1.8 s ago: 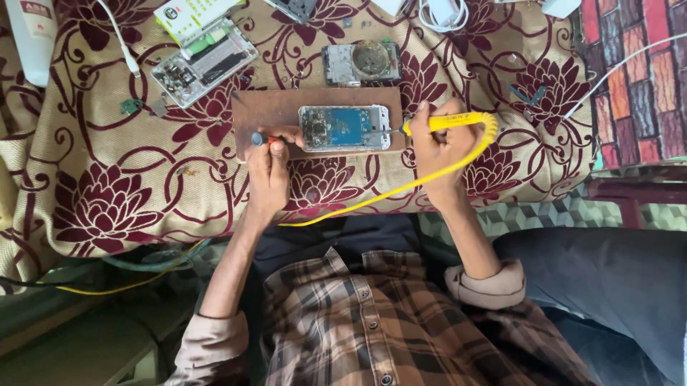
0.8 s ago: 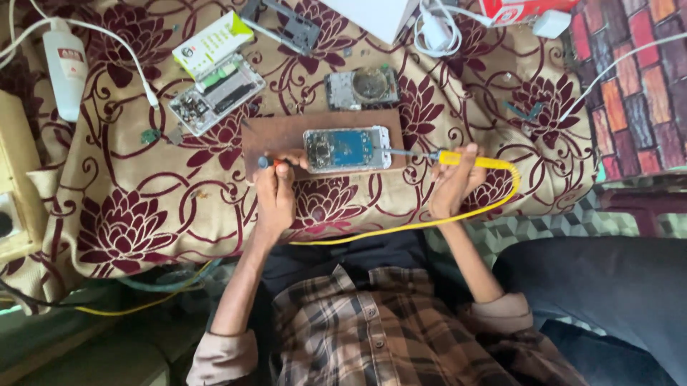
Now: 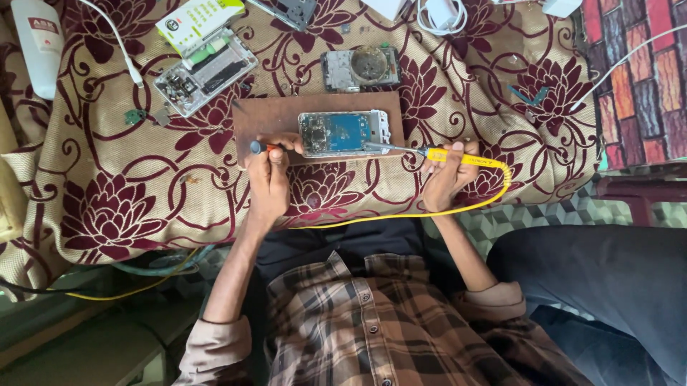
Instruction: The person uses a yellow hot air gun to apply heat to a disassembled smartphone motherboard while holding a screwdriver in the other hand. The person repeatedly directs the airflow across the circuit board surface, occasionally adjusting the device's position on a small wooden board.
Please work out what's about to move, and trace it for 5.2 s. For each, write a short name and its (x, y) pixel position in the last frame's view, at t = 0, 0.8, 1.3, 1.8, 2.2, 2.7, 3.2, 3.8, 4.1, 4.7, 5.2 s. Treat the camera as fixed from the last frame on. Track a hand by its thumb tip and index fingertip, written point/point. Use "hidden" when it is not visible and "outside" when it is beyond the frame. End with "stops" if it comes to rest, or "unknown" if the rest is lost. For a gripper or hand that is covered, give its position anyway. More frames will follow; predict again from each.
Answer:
yellow soldering iron (heat tool): (438, 155) (432, 129) (431, 120) (432, 130) (443, 138) (452, 131) (426, 102) (405, 98) (410, 104) (439, 151) (440, 148)
right hand: (458, 142)/(451, 151) (434, 109)/(442, 127) (422, 103)/(438, 125) (416, 114)/(434, 134) (464, 124)/(449, 136) (478, 128)/(454, 126) (426, 101)/(425, 91) (399, 103)/(405, 89) (404, 109)/(414, 95) (468, 142)/(445, 138) (466, 139)/(444, 137)

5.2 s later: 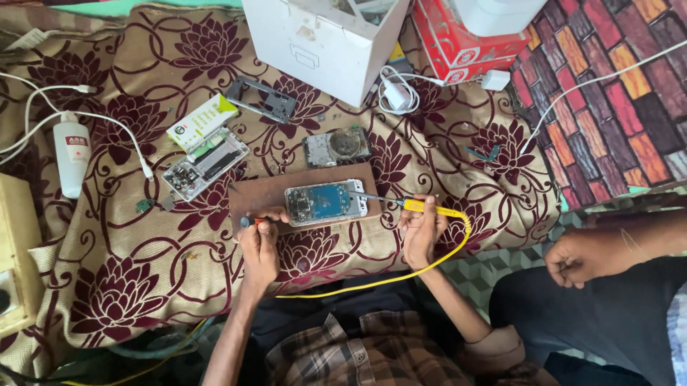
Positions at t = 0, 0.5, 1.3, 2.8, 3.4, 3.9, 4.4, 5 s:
yellow soldering iron (heat tool): (413, 206) (415, 200) (415, 203) (407, 205) (410, 208) (409, 211) (407, 191) (397, 182)
right hand: (434, 196)/(416, 195) (437, 191)/(416, 188) (440, 191)/(416, 194) (426, 192)/(412, 199) (427, 195)/(415, 203) (422, 198)/(414, 207) (412, 175)/(411, 191) (379, 178)/(390, 188)

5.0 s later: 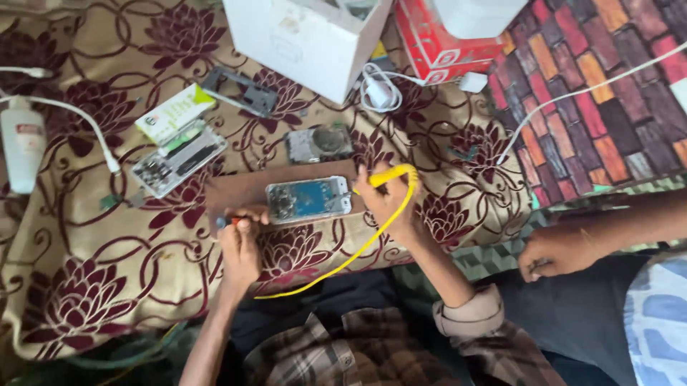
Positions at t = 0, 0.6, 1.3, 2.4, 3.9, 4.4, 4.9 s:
yellow soldering iron (heat tool): (380, 179) (388, 197) (393, 191) (394, 211) (392, 192) (366, 162) (360, 159)
right hand: (363, 175)/(373, 185) (393, 183)/(389, 192) (411, 179)/(395, 185) (409, 202)/(403, 202) (406, 189)/(400, 190) (368, 157)/(370, 162) (365, 151)/(364, 160)

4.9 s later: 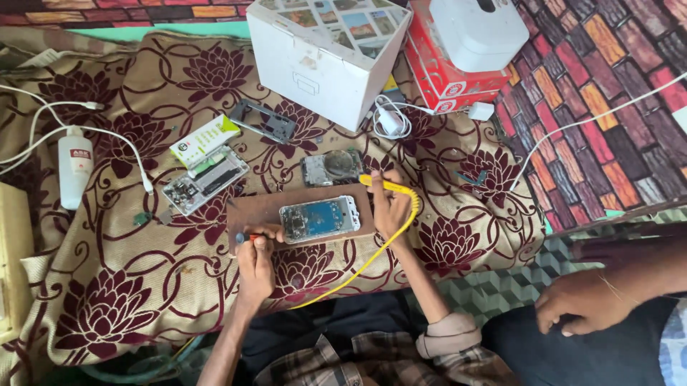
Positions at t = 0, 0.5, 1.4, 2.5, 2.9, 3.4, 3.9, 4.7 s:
yellow soldering iron (heat tool): (371, 182) (372, 169) (361, 180) (402, 203) (419, 216) (408, 225) (410, 221) (404, 223)
right hand: (376, 175)/(375, 183) (374, 164)/(377, 174) (362, 174)/(367, 185) (419, 206)/(406, 198) (442, 206)/(422, 214) (426, 213)/(414, 220) (430, 215)/(414, 216) (424, 222)/(409, 216)

